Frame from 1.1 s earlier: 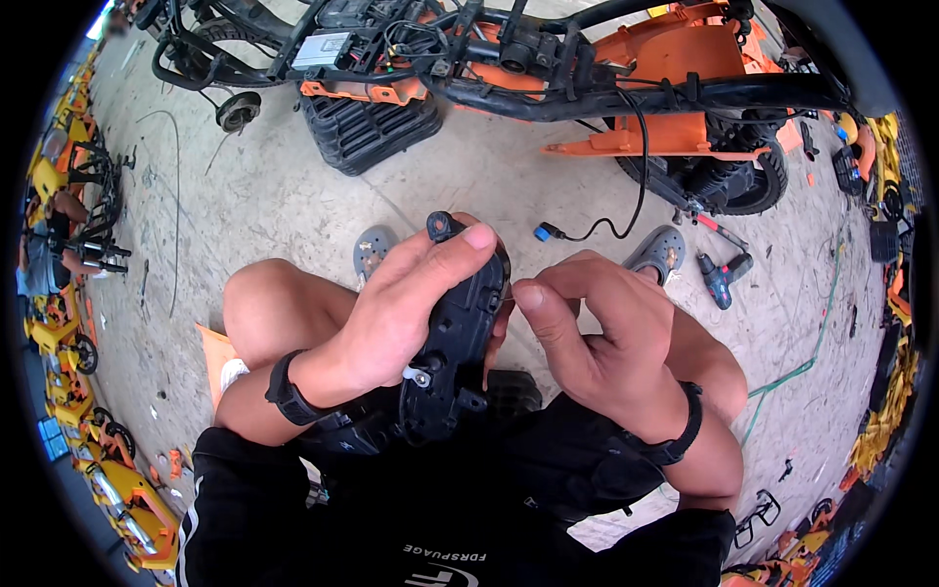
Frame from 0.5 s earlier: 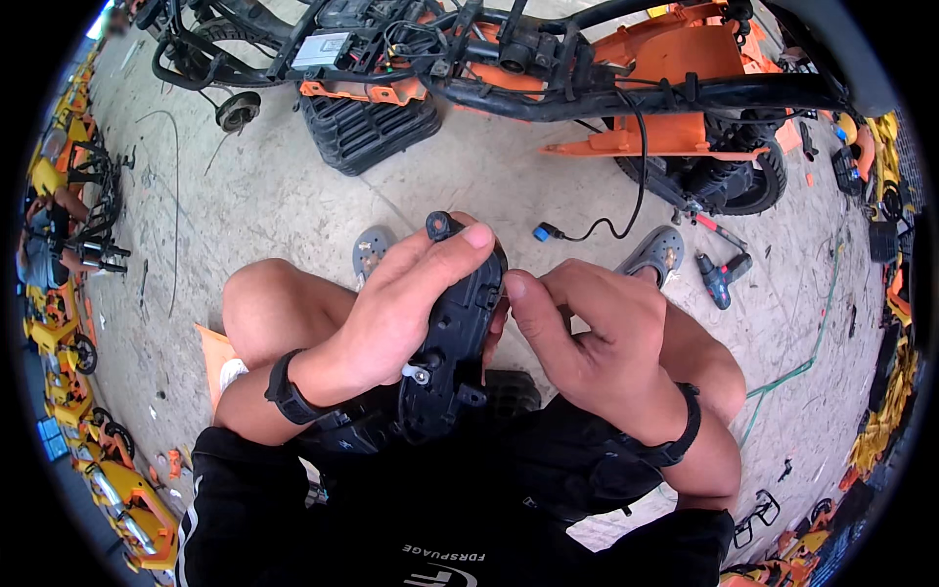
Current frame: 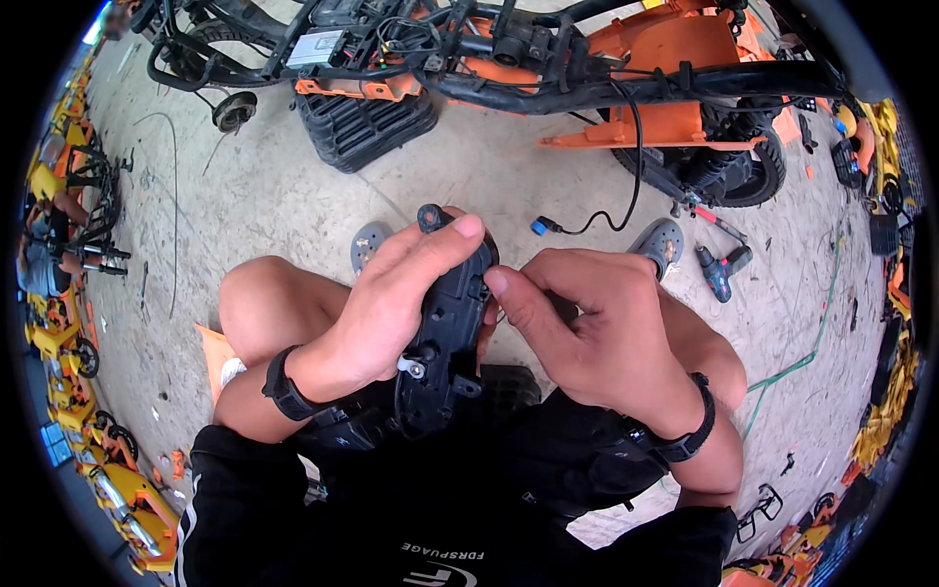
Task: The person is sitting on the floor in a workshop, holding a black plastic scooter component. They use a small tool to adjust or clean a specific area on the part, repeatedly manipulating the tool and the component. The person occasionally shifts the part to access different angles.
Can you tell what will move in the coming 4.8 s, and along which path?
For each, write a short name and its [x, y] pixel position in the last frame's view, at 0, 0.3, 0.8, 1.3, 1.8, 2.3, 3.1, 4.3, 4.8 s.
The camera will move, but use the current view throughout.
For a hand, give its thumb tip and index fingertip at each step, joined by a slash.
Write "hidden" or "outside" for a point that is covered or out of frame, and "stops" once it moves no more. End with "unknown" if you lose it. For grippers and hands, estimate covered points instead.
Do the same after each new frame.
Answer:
thin metal pin: hidden [496, 295] [497, 286] [491, 288] hidden hidden [488, 290] [487, 314] [489, 293]
left hand: [462, 214]/[489, 263] [464, 207]/[490, 263] [460, 202]/[490, 265] [458, 205]/[490, 264] [457, 208]/[484, 261] [481, 228]/[506, 288] [453, 204]/[497, 270] [465, 226]/[499, 295] [456, 213]/[490, 289]
right hand: [500, 290]/[525, 306] [506, 281]/[512, 322] [514, 284]/[512, 284] [501, 289]/[510, 280] [500, 297]/[514, 301] [513, 314]/[515, 327] [508, 303]/[509, 278] [506, 307]/[494, 303] [509, 282]/[489, 279]

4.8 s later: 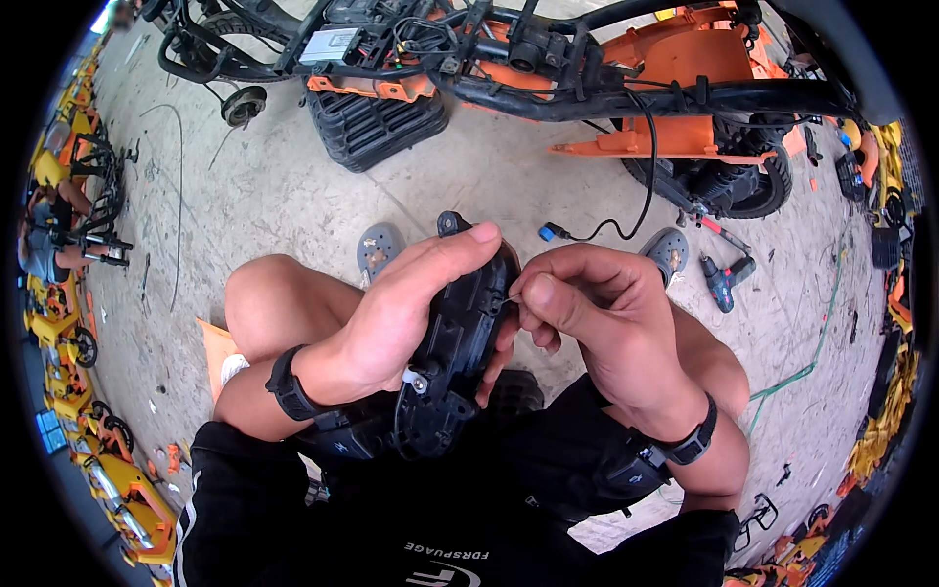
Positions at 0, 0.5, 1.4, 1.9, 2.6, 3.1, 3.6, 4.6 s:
black plastic scooter light housing: [455, 338] [444, 310] [438, 287] [433, 282] [424, 289] [424, 290] [429, 284] [422, 281]
thin metal pin: [509, 299] [527, 265] [509, 289] [513, 294] hidden hidden hidden hidden
left hand: [478, 219]/[509, 296] [504, 272]/[484, 232] [502, 301]/[480, 251] [484, 281]/[459, 234] [474, 273]/[451, 209] [470, 239]/[451, 210] [421, 154]/[451, 201] [370, 139]/[434, 202]
right hand: [530, 290]/[509, 286] [554, 264]/[535, 253] [517, 305]/[532, 325] [531, 295]/[527, 334] [574, 270]/[542, 247] [586, 250]/[552, 243] [590, 244]/[560, 207] [577, 256]/[552, 223]

